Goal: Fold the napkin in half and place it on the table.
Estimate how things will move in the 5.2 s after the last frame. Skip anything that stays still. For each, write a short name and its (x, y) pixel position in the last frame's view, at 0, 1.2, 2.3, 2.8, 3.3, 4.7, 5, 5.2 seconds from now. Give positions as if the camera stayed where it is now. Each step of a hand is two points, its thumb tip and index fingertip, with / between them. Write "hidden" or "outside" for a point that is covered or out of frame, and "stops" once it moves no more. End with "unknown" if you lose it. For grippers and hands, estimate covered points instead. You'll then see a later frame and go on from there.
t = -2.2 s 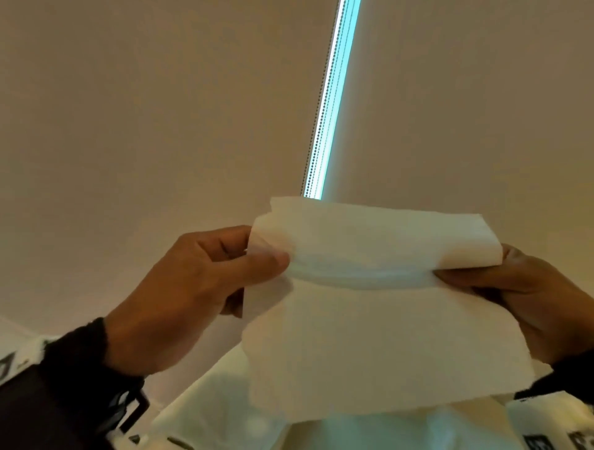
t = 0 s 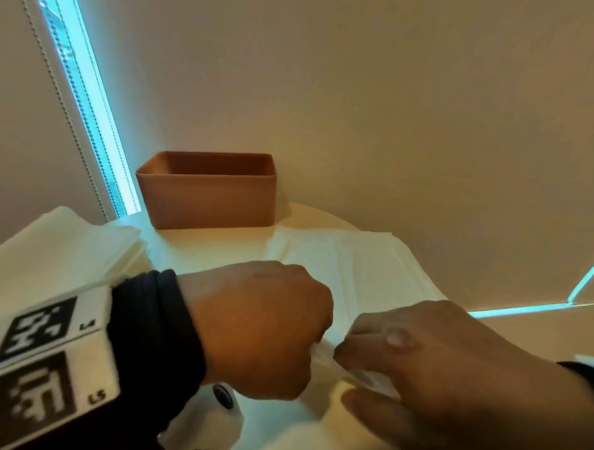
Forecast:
white paper napkin: (362, 288) (298, 114) outside outside outside (49, 257) stops
left hand: (308, 350)/(310, 335) (215, 186)/(235, 153) outside outside outside unknown
right hand: (322, 383)/(310, 351) (349, 9)/(331, 47) (93, 101)/(110, 108) (14, 99)/outside (52, 246)/(63, 230) (60, 256)/(47, 206) (253, 246)/(245, 232) (346, 369)/(315, 311)

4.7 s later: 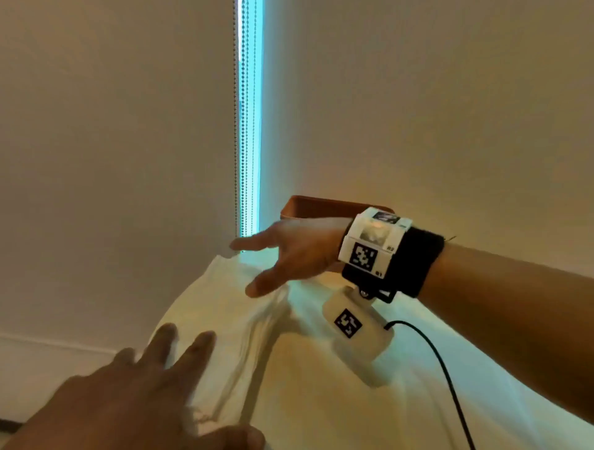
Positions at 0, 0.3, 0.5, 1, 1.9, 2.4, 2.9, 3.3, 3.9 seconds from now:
white paper napkin: (510, 408) (510, 408) (510, 408) (538, 380) (535, 263) (434, 223) (360, 234) (287, 265) (274, 231)
right hand: (243, 289)/(229, 241) (444, 323)/(423, 302) outside/(498, 406) (563, 431)/(562, 444) (565, 187)/(568, 204) (485, 127)/(488, 84) (412, 150)/(384, 144) (353, 211)/(335, 189) (289, 176)/(296, 180)

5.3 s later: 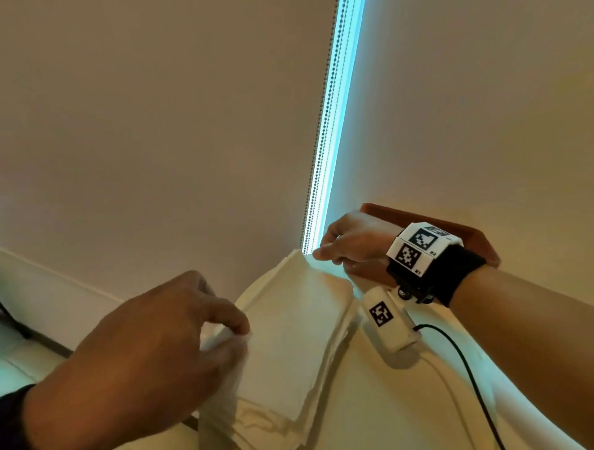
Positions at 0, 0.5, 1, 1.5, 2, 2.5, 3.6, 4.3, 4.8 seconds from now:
white paper napkin: (292, 334) (379, 328) (379, 328) (379, 328) (379, 328) (379, 328) hidden hidden hidden
white paper napkin: (520, 382) (520, 382) outside outside outside (505, 243) (286, 338) (303, 286) (303, 286)
right hand: (312, 256)/(325, 258) outside outside outside outside outside/(525, 139) (290, 277)/(305, 278) (527, 283)/(564, 299) outside

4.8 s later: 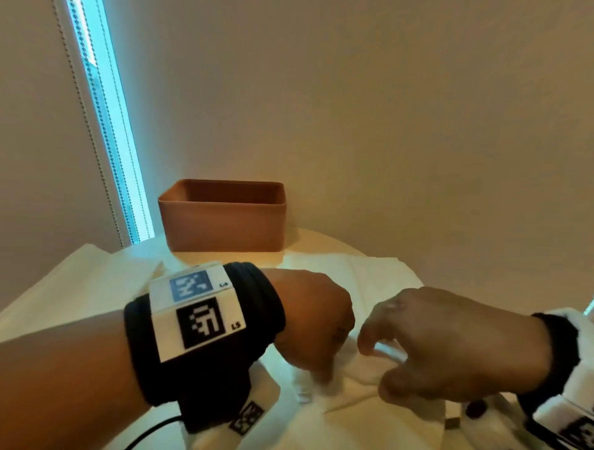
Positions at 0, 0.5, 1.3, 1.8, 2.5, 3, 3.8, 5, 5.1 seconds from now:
white paper napkin: (362, 302) (364, 324) (294, 178) (199, 230) (37, 332) (63, 328) (62, 275) stops
white paper napkin: hidden hidden (352, 314) (352, 314) (352, 314) (352, 314) (352, 314) (367, 329) (365, 324)
left hand: (343, 371)/(341, 345) (345, 339)/(325, 318) (319, 202)/(292, 159) (161, 226)/(142, 224) outside outside (311, 377)/(314, 315) (317, 300)/(337, 293) (321, 306)/(333, 294)
right hand: (366, 385)/(341, 341) (358, 349)/(386, 325) (258, 106)/(233, 135) (226, 133)/(176, 91) (89, 218)/(64, 223) (81, 263)/(84, 252) (306, 281)/(314, 273) (352, 306)/(382, 322) (351, 304)/(379, 312)

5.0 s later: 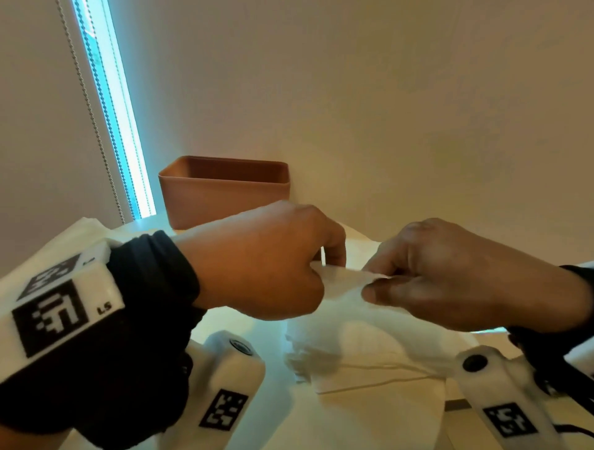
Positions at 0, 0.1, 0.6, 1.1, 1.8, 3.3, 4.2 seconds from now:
white paper napkin: (371, 311) (369, 306) (359, 197) (274, 165) (94, 249) (67, 253) (67, 253)
white paper napkin: hidden hidden (344, 294) (344, 294) (344, 294) (344, 294) (366, 304)
left hand: (324, 279)/(345, 272) (328, 285)/(340, 273) (275, 152)/(241, 79) (198, 120)/(213, 161) outside (320, 383)/(336, 313) (341, 310)/(321, 294)
right hand: (360, 286)/(390, 303) (358, 285)/(387, 294) (348, 134)/(305, 97) (198, 73)/(168, 56) (73, 142)/(64, 155) (324, 303)/(327, 290) (360, 314)/(378, 309)

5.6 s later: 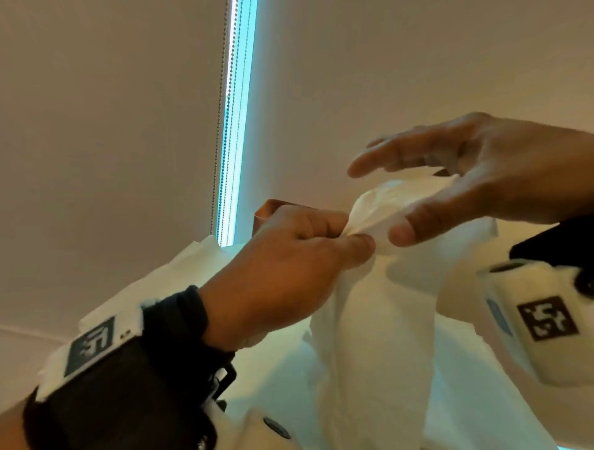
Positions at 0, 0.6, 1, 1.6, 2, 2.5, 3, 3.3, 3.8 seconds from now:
white paper napkin: (390, 297) (321, 218) (288, 217) (201, 250) (170, 306) (176, 321) (198, 270) stops
white paper napkin: (478, 390) (478, 390) (478, 390) (478, 390) (478, 390) (478, 390) (478, 390) (478, 390) (519, 438)
left hand: (376, 238)/(381, 258) (281, 355)/(258, 178) (217, 267)/(235, 196) (96, 305)/(119, 259) (123, 356)/(130, 326) (135, 362)/(127, 340) (402, 420)/(394, 355) (430, 440)/(435, 412) (433, 421)/(421, 405)
right hand: (409, 241)/(345, 171) (338, 141)/(322, 144) (289, 143)/(285, 146) (239, 164)/(219, 171) (203, 260)/(187, 254) (204, 268)/(205, 249) (402, 305)/(406, 299) outside/(454, 420) outside

